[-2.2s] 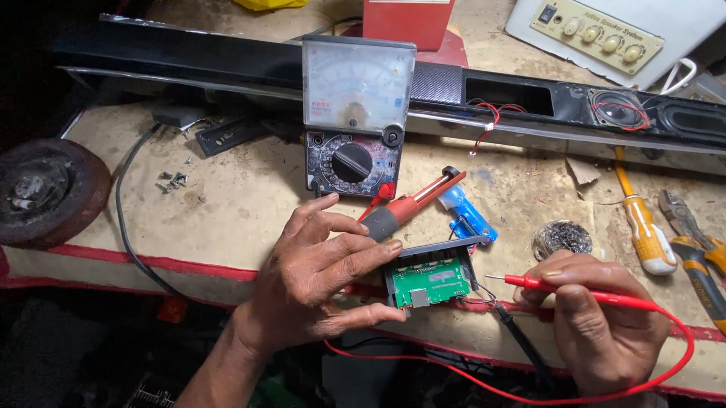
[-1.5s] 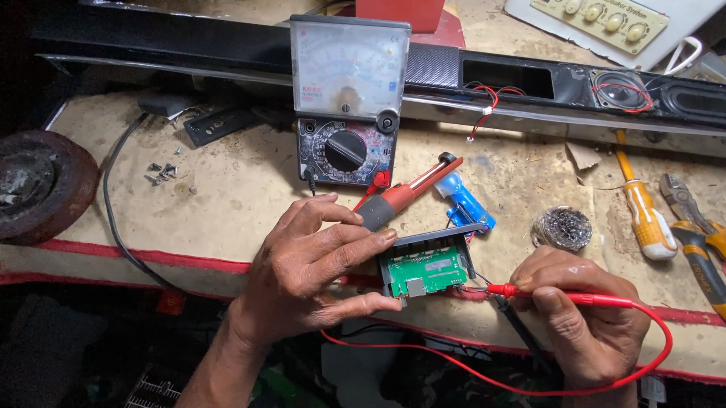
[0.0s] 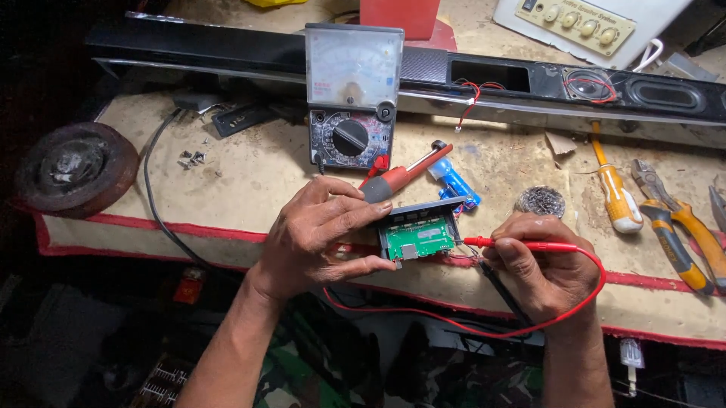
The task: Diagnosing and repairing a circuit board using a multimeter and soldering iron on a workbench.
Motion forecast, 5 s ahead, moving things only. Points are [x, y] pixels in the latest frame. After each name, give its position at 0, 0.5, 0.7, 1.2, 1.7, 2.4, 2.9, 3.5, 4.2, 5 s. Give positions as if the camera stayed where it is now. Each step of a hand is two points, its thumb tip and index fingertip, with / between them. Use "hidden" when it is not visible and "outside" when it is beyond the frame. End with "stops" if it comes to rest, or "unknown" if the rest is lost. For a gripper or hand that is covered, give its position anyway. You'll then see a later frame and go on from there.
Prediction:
red multimeter probe: [516, 245] [516, 245] [517, 242] [509, 245] [506, 246] [503, 248] [512, 244] [527, 234] [529, 235] [518, 243]
right hand: [502, 241]/[501, 241] [503, 241]/[501, 240] [504, 239]/[502, 238] [496, 245]/[495, 240] [490, 247]/[490, 242] [489, 248]/[488, 246] [499, 246]/[499, 240] [518, 234]/[515, 227] [517, 232]/[514, 228] [503, 245]/[510, 238]

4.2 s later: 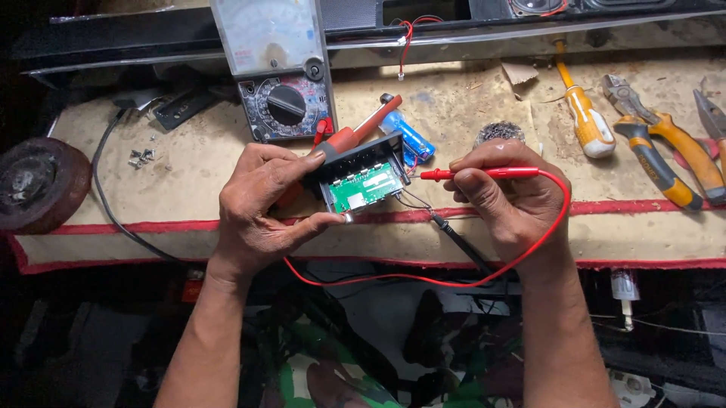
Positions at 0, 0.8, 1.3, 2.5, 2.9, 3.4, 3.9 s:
red multimeter probe: [476, 173] [468, 184] [464, 184] [452, 186] [453, 186] [447, 187] [443, 188]
left hand: [344, 222]/[317, 155] [343, 220]/[313, 157] [345, 225]/[318, 163] [344, 227]/[316, 171] stops
right hand: [462, 172]/[461, 168] [453, 189]/[460, 180] [452, 184]/[455, 180] [437, 189]/[444, 185] [437, 190]/[443, 187] [436, 189]/[436, 183] [432, 192]/[432, 187]

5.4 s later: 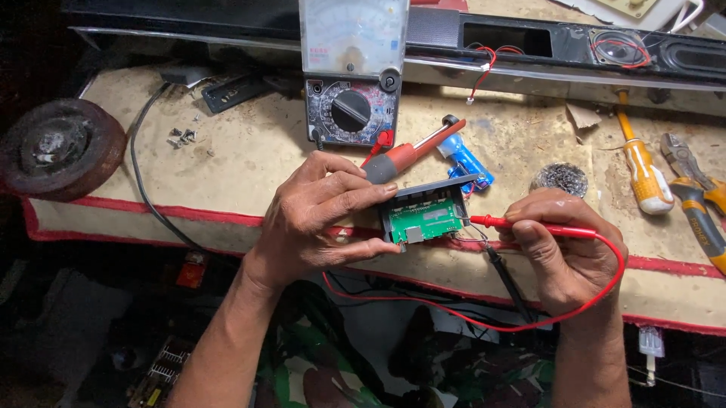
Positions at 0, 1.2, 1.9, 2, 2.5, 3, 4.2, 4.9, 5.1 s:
green circuit board in black plastic housing: [423, 214] [426, 207] [426, 201] [423, 199] [416, 194] [420, 198] [421, 197] [427, 202] [426, 204]
red multimeter probe: [528, 227] [542, 224] [571, 224] [577, 225] [581, 230] [552, 229] [549, 229] [545, 231] [550, 233]
left hand: [400, 249]/[390, 189] [401, 245]/[388, 176] [398, 242]/[386, 173] [397, 240]/[384, 171] [390, 234]/[378, 165] [393, 238]/[382, 169] [394, 237]/[382, 168] [399, 239]/[389, 172] [402, 242]/[390, 175]
right hand: [522, 221]/[517, 223] [537, 219]/[532, 218] [562, 217]/[550, 221] [568, 218]/[552, 220] [576, 228]/[556, 224] [536, 229]/[533, 226] [535, 231]/[532, 223] [529, 228]/[527, 231] [537, 224]/[532, 234]

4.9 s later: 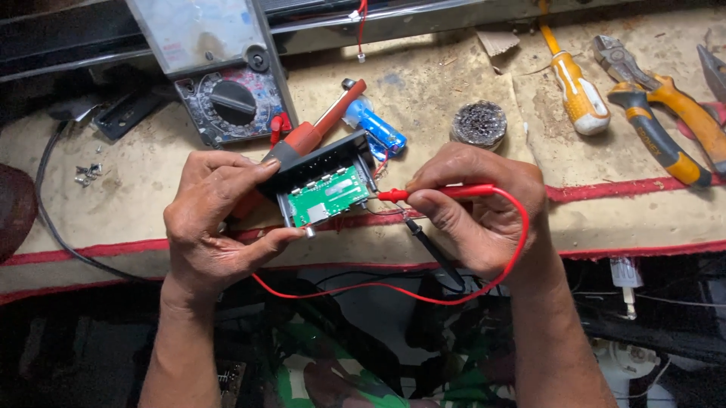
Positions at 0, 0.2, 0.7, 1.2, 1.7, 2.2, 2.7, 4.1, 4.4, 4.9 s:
green circuit board in black plastic housing: [324, 186] [321, 189] [311, 197] stops
left hand: [305, 233]/[270, 164] [309, 235]/[266, 169] [304, 238]/[263, 175] stops

